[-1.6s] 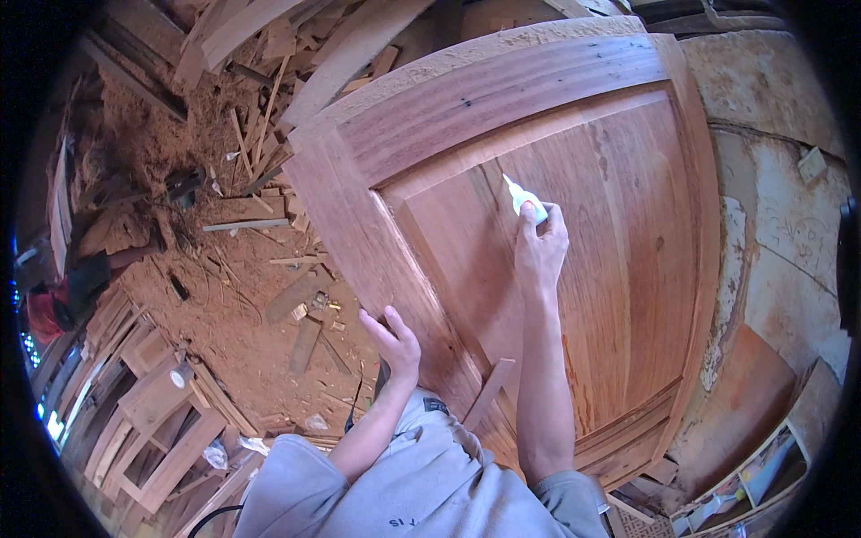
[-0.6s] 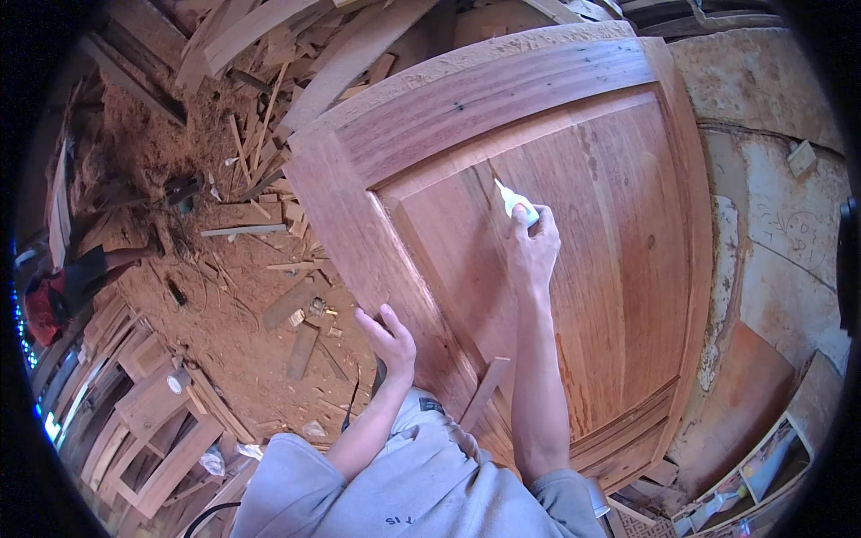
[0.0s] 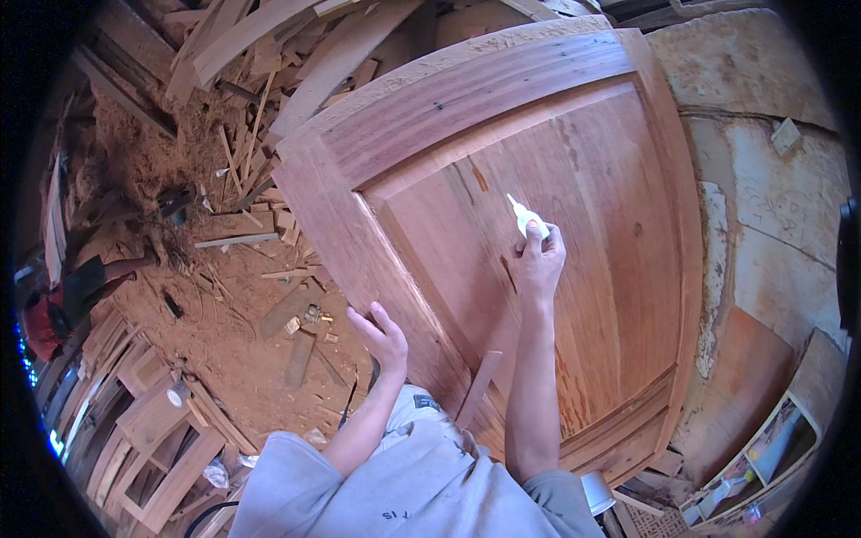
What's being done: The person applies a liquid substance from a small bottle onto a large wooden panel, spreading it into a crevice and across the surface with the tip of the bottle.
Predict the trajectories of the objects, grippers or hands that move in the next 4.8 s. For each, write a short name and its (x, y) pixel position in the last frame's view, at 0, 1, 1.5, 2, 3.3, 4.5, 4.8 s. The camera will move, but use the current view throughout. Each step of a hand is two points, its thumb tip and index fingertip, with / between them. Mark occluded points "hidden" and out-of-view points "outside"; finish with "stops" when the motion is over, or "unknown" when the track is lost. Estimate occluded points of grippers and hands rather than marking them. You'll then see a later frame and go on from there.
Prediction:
small white glue bottle: (529, 222) (502, 177) (512, 206) (536, 189) (553, 253) (556, 349) (563, 366)
left hand: (374, 306)/(350, 307) (374, 304)/(348, 304) (373, 304)/(349, 304) (372, 303)/(347, 304) (371, 302)/(347, 300) (363, 298)/(351, 296) (368, 291)/(349, 287)
right hand: (532, 220)/(526, 229) (504, 178)/(504, 185) (515, 205)/(516, 212) (540, 190)/(534, 198) (557, 255)/(548, 258) (562, 357)/(551, 351) (568, 375)/(559, 367)

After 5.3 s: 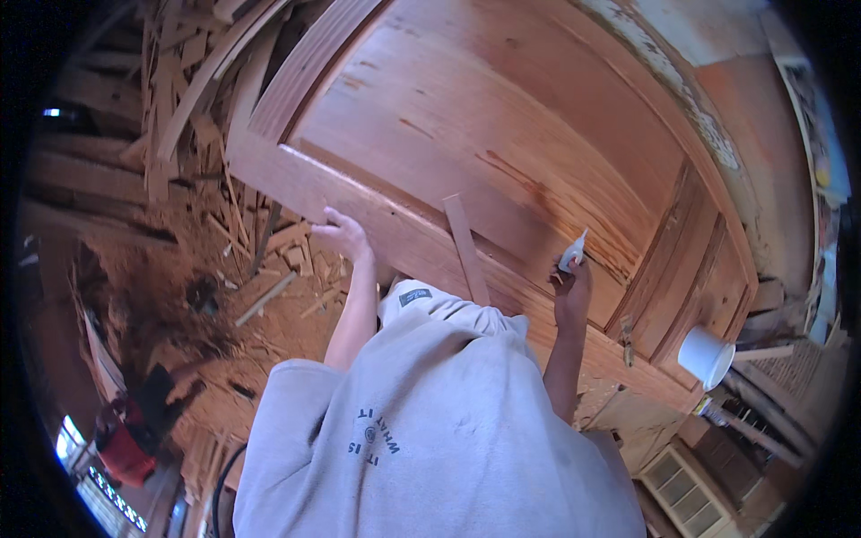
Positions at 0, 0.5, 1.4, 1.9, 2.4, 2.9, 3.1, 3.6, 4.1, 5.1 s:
small white glue bottle: (572, 254) (546, 257) (488, 186) (492, 189) (520, 207) (500, 193) (500, 193) (518, 210) (534, 220) (498, 191)
left hand: (323, 210)/(319, 220) (297, 207)/(309, 223) (297, 217)/(308, 227) (297, 215)/(309, 226) (296, 214)/(306, 225) (295, 214)/(302, 223) stops
right hand: (575, 260)/(569, 256) (549, 261)/(542, 259) (488, 185)/(489, 191) (494, 187)/(495, 195) (519, 205)/(523, 213) (499, 193)/(504, 198) (499, 192)/(504, 196) (519, 208)/(524, 213) (535, 220)/(535, 226) (498, 190)/(503, 198)

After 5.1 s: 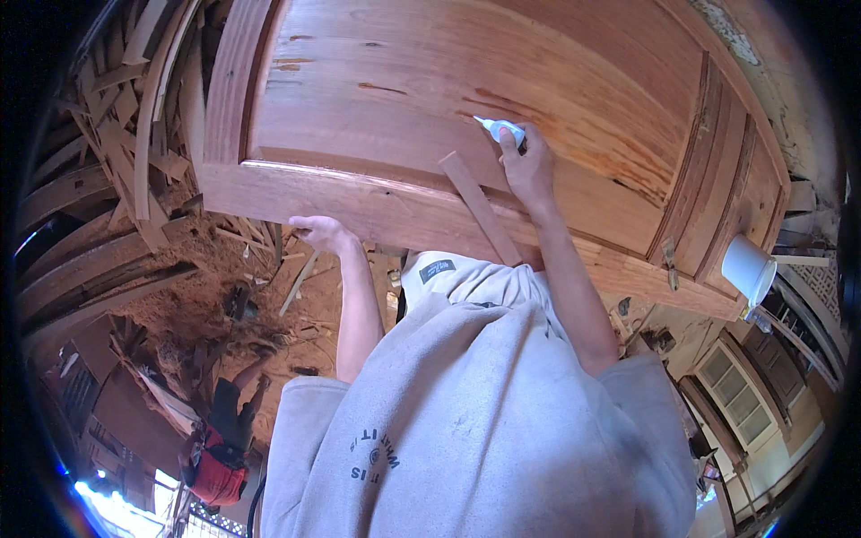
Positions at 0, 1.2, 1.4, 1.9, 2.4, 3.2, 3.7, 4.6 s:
small white glue bottle: (503, 130) (544, 146) (546, 141) (540, 141) (565, 153) (472, 114) (424, 86) (461, 96)
right hand: (503, 130)/(510, 136) (544, 144)/(545, 151) (547, 141)/(549, 149) (539, 139)/(542, 145) (565, 150)/(566, 157) (476, 114)/(477, 123) (422, 81)/(433, 91) (462, 94)/(470, 103)

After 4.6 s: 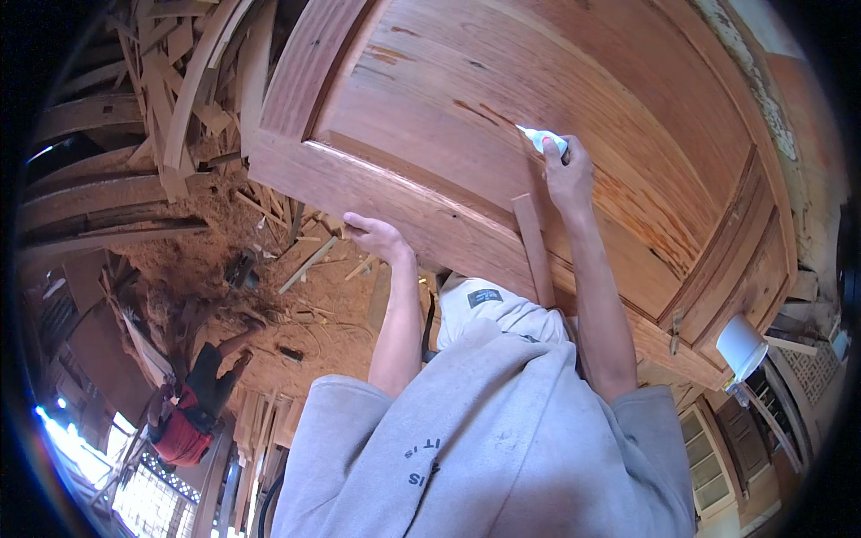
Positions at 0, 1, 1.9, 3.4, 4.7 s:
small white glue bottle: (545, 140) (537, 120) (560, 136) (574, 146) (613, 263)
left hand: (344, 215)/(350, 215) (344, 216)/(350, 215) (345, 214)/(348, 214) (343, 213)/(351, 213) (333, 200)/(345, 206)
right hand: (547, 138)/(549, 148) (537, 116)/(545, 127) (560, 133)/(564, 145) (573, 143)/(579, 154) (623, 273)/(613, 266)

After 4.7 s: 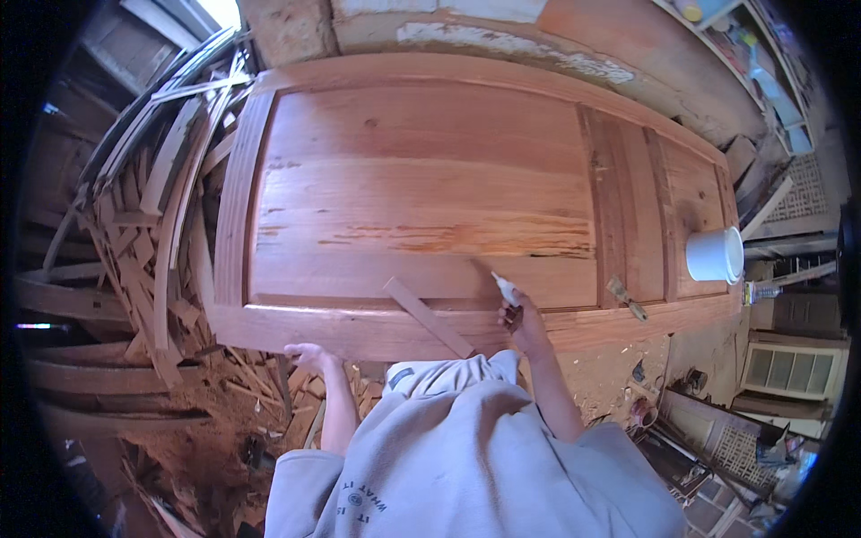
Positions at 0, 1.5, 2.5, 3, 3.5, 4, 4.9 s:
small white glue bottle: (507, 289) (573, 198) (575, 200) (581, 201) (590, 201) (598, 204) (598, 199)
left hand: (284, 347)/(300, 354) (273, 361)/(290, 372) (272, 359)/(290, 368) (268, 363)/(285, 372) (274, 355)/(293, 368) (272, 360)/(289, 369) (270, 362)/(286, 369)
right hand: (520, 290)/(511, 292) (576, 196)/(570, 199) (579, 198)/(575, 202) (584, 198)/(581, 203) (594, 197)/(588, 202) (602, 200)/(596, 206) (602, 196)/(598, 202)

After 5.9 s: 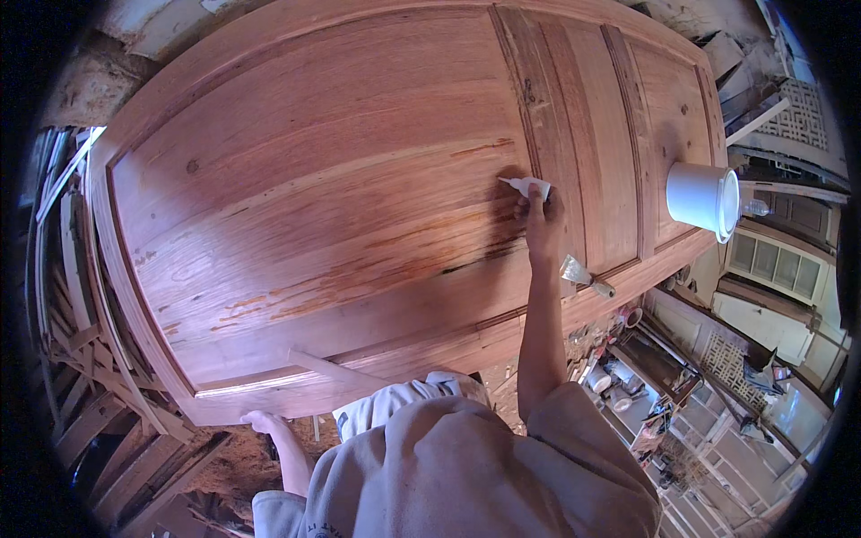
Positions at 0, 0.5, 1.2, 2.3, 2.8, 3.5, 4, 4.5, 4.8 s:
small white glue bottle: (530, 187) (544, 186) (510, 196) (553, 193) (524, 208) (382, 208) (365, 194) (388, 187) (397, 190)
right hand: (534, 186)/(528, 189) (550, 184)/(545, 189) (515, 195)/(514, 201) (558, 192)/(552, 197) (537, 212)/(528, 209) (386, 205)/(384, 207) (363, 193)/(373, 197) (386, 187)/(394, 193) (397, 190)/(405, 196)

